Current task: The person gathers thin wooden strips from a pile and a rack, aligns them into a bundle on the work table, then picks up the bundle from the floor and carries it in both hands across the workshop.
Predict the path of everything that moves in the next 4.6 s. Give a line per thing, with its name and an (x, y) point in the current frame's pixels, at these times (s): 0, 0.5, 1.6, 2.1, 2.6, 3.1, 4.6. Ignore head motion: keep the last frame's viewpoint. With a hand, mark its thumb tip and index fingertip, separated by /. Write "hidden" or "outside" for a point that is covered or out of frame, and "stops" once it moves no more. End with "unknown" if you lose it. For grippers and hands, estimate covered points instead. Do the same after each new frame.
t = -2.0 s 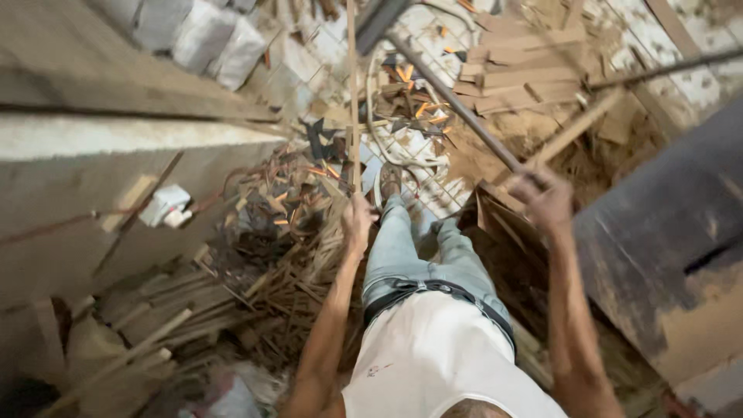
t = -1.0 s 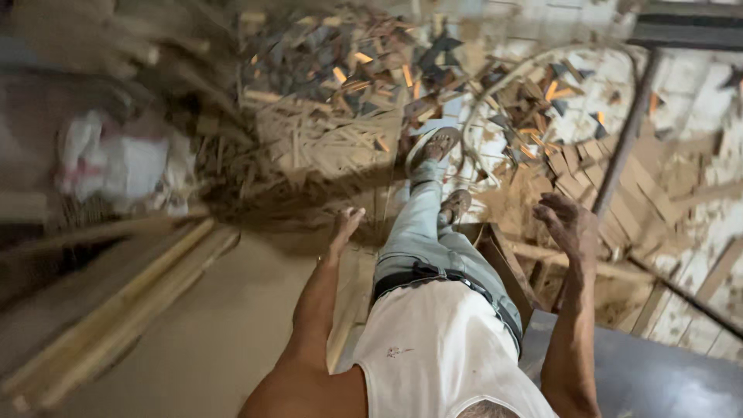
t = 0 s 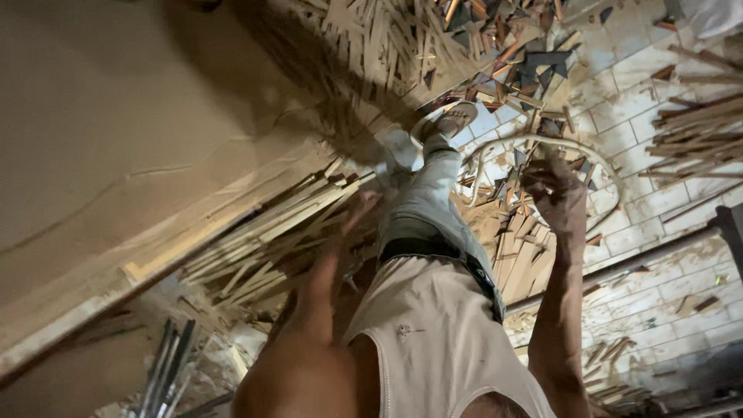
left hand: (393, 191)/(387, 196) (417, 129)/(412, 134) (540, 41)/(526, 49) (722, 83)/(702, 84) outside outside outside
right hand: (537, 185)/(540, 151) (545, 219)/(550, 208) (631, 197)/(637, 192) outside outside outside outside

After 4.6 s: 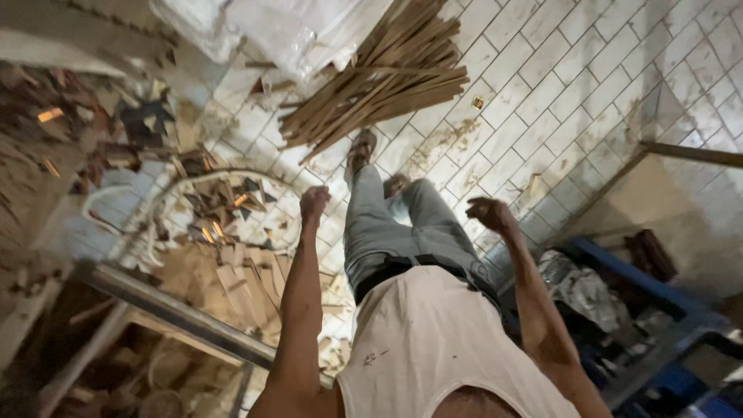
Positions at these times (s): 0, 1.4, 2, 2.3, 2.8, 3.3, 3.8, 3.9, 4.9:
bundle of thin wooden strips: (377, 77) (372, 90) (359, 106) (363, 111) (361, 111) (365, 104) (346, 71) (355, 81) (367, 106)
left hand: (330, 176)/(333, 180) (359, 110)/(356, 126) (371, 113)/(360, 130) (367, 120)/(365, 123) (369, 119)/(370, 116) (373, 114)/(366, 113) (355, 100)/(346, 108) (360, 105)/(353, 108) (374, 115)/(374, 112)
right hand: (467, 207)/(463, 198) (368, 90)/(357, 68) (380, 121)/(365, 100) (371, 120)/(363, 105) (377, 123)/(366, 108) (380, 120)/(367, 104) (363, 108)/(342, 92) (374, 113)/(354, 97) (380, 124)/(365, 102)

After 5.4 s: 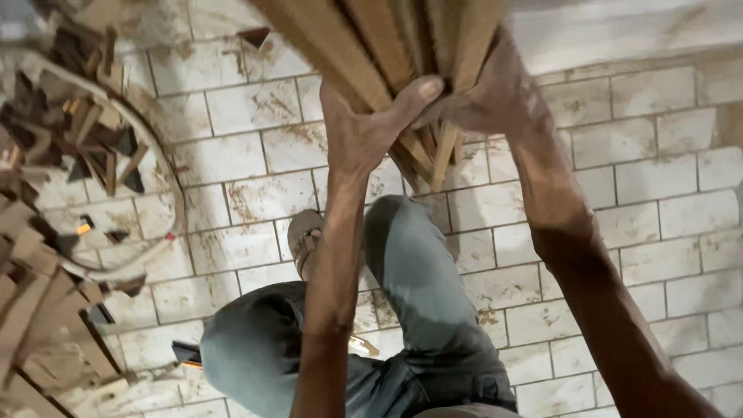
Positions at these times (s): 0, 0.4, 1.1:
bundle of thin wooden strips: (416, 72) outside outside
left hand: (430, 93)/(406, 55) outside outside
right hand: (411, 124)/(426, 29) (514, 7)/outside (457, 58)/outside

